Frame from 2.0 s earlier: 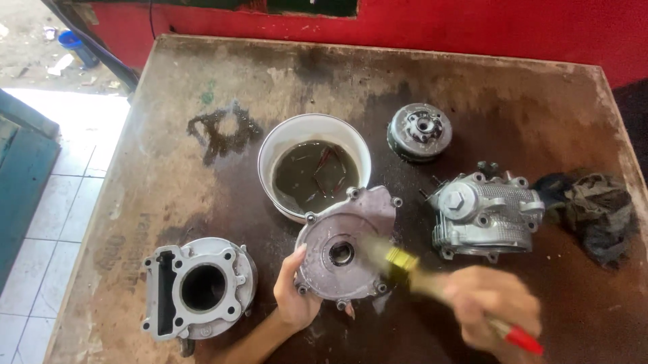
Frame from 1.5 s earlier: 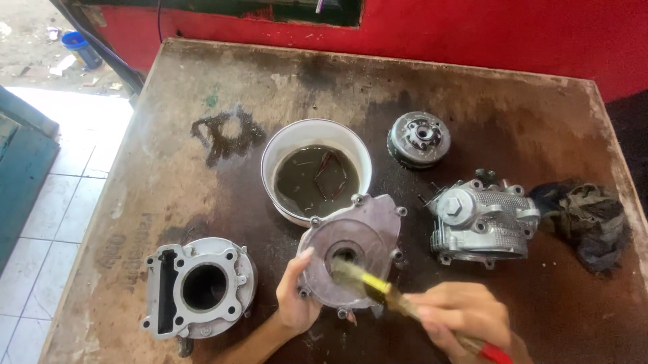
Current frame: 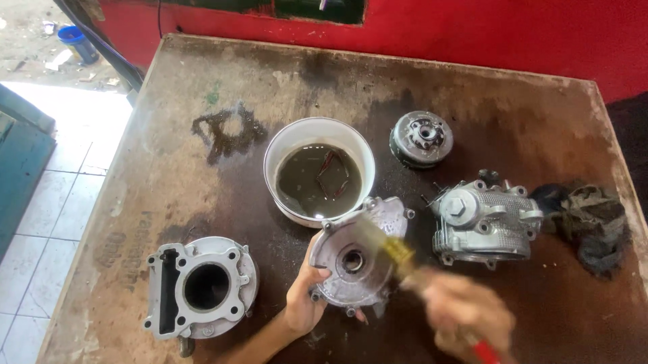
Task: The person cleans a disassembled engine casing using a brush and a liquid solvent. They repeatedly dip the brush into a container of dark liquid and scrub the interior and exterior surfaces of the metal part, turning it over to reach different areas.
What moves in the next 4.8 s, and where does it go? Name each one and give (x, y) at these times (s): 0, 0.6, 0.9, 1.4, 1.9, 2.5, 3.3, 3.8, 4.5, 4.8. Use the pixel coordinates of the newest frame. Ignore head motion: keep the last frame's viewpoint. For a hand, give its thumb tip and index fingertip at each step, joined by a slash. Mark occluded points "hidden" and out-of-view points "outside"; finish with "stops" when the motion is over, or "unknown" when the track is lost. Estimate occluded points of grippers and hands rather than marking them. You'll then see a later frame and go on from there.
silver engine casing cover: (356, 254) (355, 254) (355, 252) (357, 253) (354, 252) (355, 247) (359, 231) (359, 246) stops
wooden paintbrush with red tip: (423, 284) (437, 269) (436, 268) (424, 289) (417, 290) (425, 283) (441, 258) (451, 275) (437, 295) (425, 322)
left hand: (322, 274)/(337, 226) (321, 275)/(336, 228) (320, 271)/(335, 227) (319, 272)/(334, 228) (321, 264)/(334, 229) (324, 256)/(335, 223) (326, 239)/(335, 213) (324, 248)/(344, 227) (321, 253)/(339, 227) (318, 251)/(341, 231)
right hand: (446, 292)/(435, 285) (450, 288)/(444, 284) (436, 310)/(435, 289) (435, 302)/(433, 298) (435, 291)/(431, 286) (433, 282)/(440, 280) (457, 255)/(450, 260) (480, 272)/(473, 276) (457, 290)/(456, 292) (445, 315)/(443, 315)

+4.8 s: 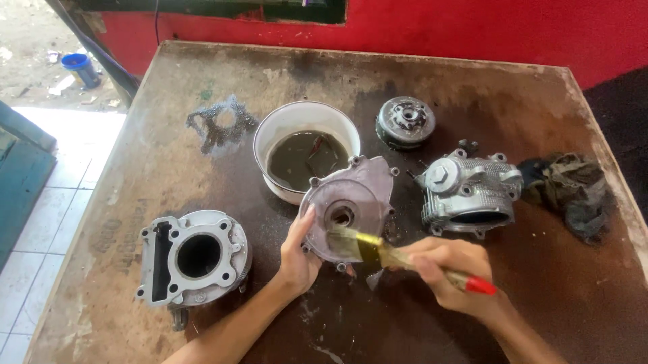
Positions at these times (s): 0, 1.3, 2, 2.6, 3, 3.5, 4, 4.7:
wooden paintbrush with red tip: (407, 261) (415, 258) (441, 215) (426, 222) (404, 233) (412, 236) (402, 273) (431, 239)
left hand: (307, 210)/(330, 196) (315, 213)/(335, 200) (313, 212)/(338, 199) (321, 219)/(343, 210) (324, 220)/(337, 204) (307, 212)/(330, 194) (301, 206)/(321, 185) (295, 208)/(321, 192)
right hand: (424, 251)/(424, 255) (430, 256)/(430, 265) (435, 233)/(433, 231) (417, 249)/(417, 246) (409, 254)/(409, 251) (423, 251)/(415, 249) (417, 268)/(412, 271) (431, 245)/(426, 247)

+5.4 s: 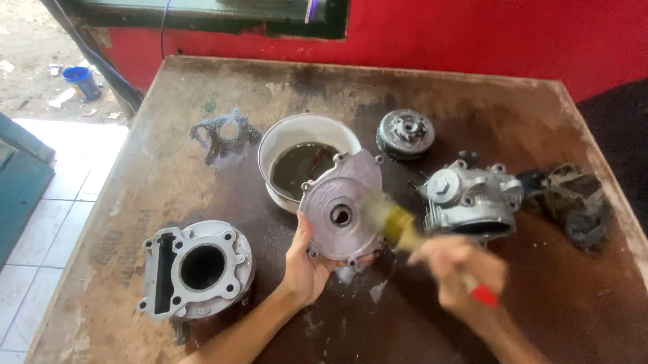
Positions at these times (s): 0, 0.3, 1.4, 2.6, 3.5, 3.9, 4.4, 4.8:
silver engine casing cover: (343, 207) (346, 211) (352, 218) (368, 217) (382, 222) (380, 233) (350, 220) (357, 236)
wooden paintbrush with red tip: (424, 248) (435, 242) (419, 251) (430, 253) (448, 250) (466, 243) (482, 213) (434, 248)
left hand: (300, 217)/(329, 202) (300, 219)/(335, 204) (321, 229)/(337, 203) (371, 298)/(368, 231) (367, 241)/(324, 190) (364, 256)/(334, 196) (315, 227)/(341, 219) (324, 234)/(355, 232)
right hand: (433, 248)/(429, 255) (438, 252)/(433, 256) (427, 261)/(424, 263) (454, 257)/(434, 257) (471, 235)/(450, 242) (495, 232)/(468, 237) (508, 220)/(504, 218) (442, 245)/(436, 246)

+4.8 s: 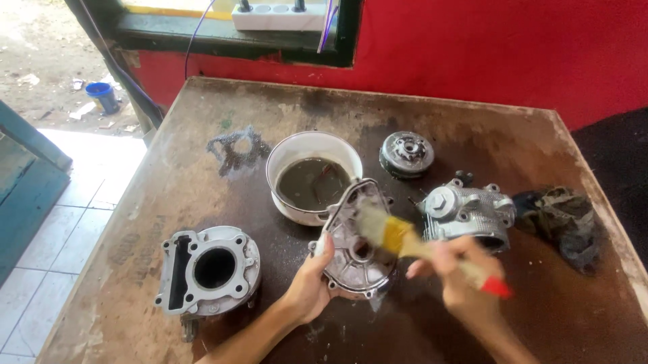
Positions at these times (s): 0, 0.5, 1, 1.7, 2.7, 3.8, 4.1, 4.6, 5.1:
wooden paintbrush with red tip: (429, 253) (429, 240) (426, 254) (416, 258) (401, 287) (413, 267) (416, 265) (431, 250) (399, 291)
left hand: (327, 238)/(356, 238) (321, 239)/(336, 234) (323, 237)/(342, 235) (320, 237)/(343, 236) (322, 237)/(343, 234) (325, 241)/(342, 234) (324, 243)/(342, 233) (324, 243)/(331, 234) (326, 240)/(347, 234)
right hand: (437, 250)/(431, 252) (446, 247)/(441, 248) (421, 257)/(425, 260) (423, 263)/(428, 273) (419, 281)/(419, 288) (420, 265)/(425, 270) (420, 267)/(427, 271) (429, 258)/(436, 261) (412, 285)/(416, 288)

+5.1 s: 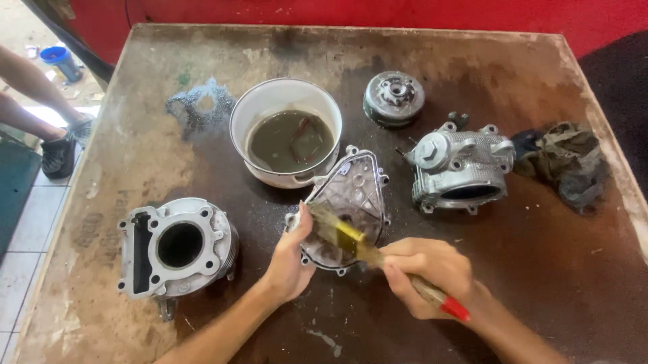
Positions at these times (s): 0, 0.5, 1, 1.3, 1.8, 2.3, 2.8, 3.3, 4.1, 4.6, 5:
silver engine casing cover: (343, 212) (338, 207) (342, 203) (345, 211) (340, 215) (320, 192) (316, 188) (332, 201) (349, 212) stops
wooden paintbrush with red tip: (385, 261) (411, 205) (394, 253) (405, 239) (403, 235) (411, 232) (402, 273) (392, 257) (431, 200) (394, 257) (422, 220)
left hand: (305, 209)/(331, 198) (298, 203)/(328, 193) (298, 202)/(324, 197) (310, 210)/(330, 199) (300, 206)/(332, 197) (270, 194)/(315, 181) (259, 194)/(305, 175) (279, 200)/(318, 191) (317, 216)/(324, 214) stops
right hand: (399, 253)/(403, 257) (414, 221)/(427, 226) (404, 246)/(407, 247) (400, 243)/(412, 237) (411, 238)/(417, 245) (410, 247)/(415, 251) (414, 270)/(423, 274) (404, 247)/(411, 246) (429, 221)/(435, 223) (432, 263)/(423, 263) (414, 242)/(422, 236)

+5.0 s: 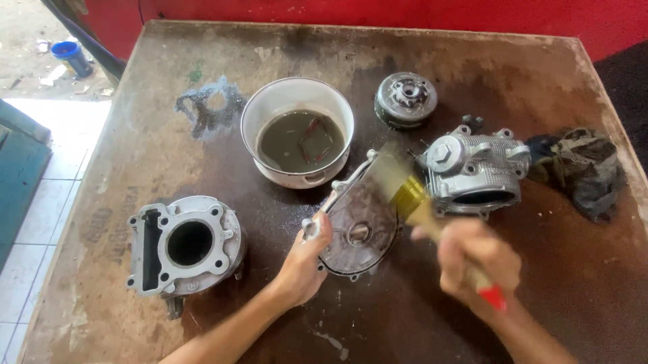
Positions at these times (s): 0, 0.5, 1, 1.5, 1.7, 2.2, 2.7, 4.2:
silver engine casing cover: (357, 218) (363, 217) (360, 227) (364, 233) (350, 221) (341, 206) (333, 207) (348, 221)
wooden paintbrush with red tip: (435, 227) (402, 281) (428, 224) (398, 274) (420, 230) (402, 273) (411, 284) (427, 205)
left hand: (322, 219)/(335, 213) (345, 260)/(352, 219) (351, 263)/(354, 210) (334, 249)/(352, 217) (308, 211)/(346, 208) (276, 201)/(327, 196) (270, 200)/(318, 194) (304, 206)/(338, 202)
right hand: (426, 250)/(434, 244) (414, 273)/(426, 267) (430, 252)/(433, 242) (413, 270)/(422, 265) (422, 247)/(428, 244) (411, 278)/(419, 280) (428, 279)/(428, 281) (447, 178)/(442, 199)

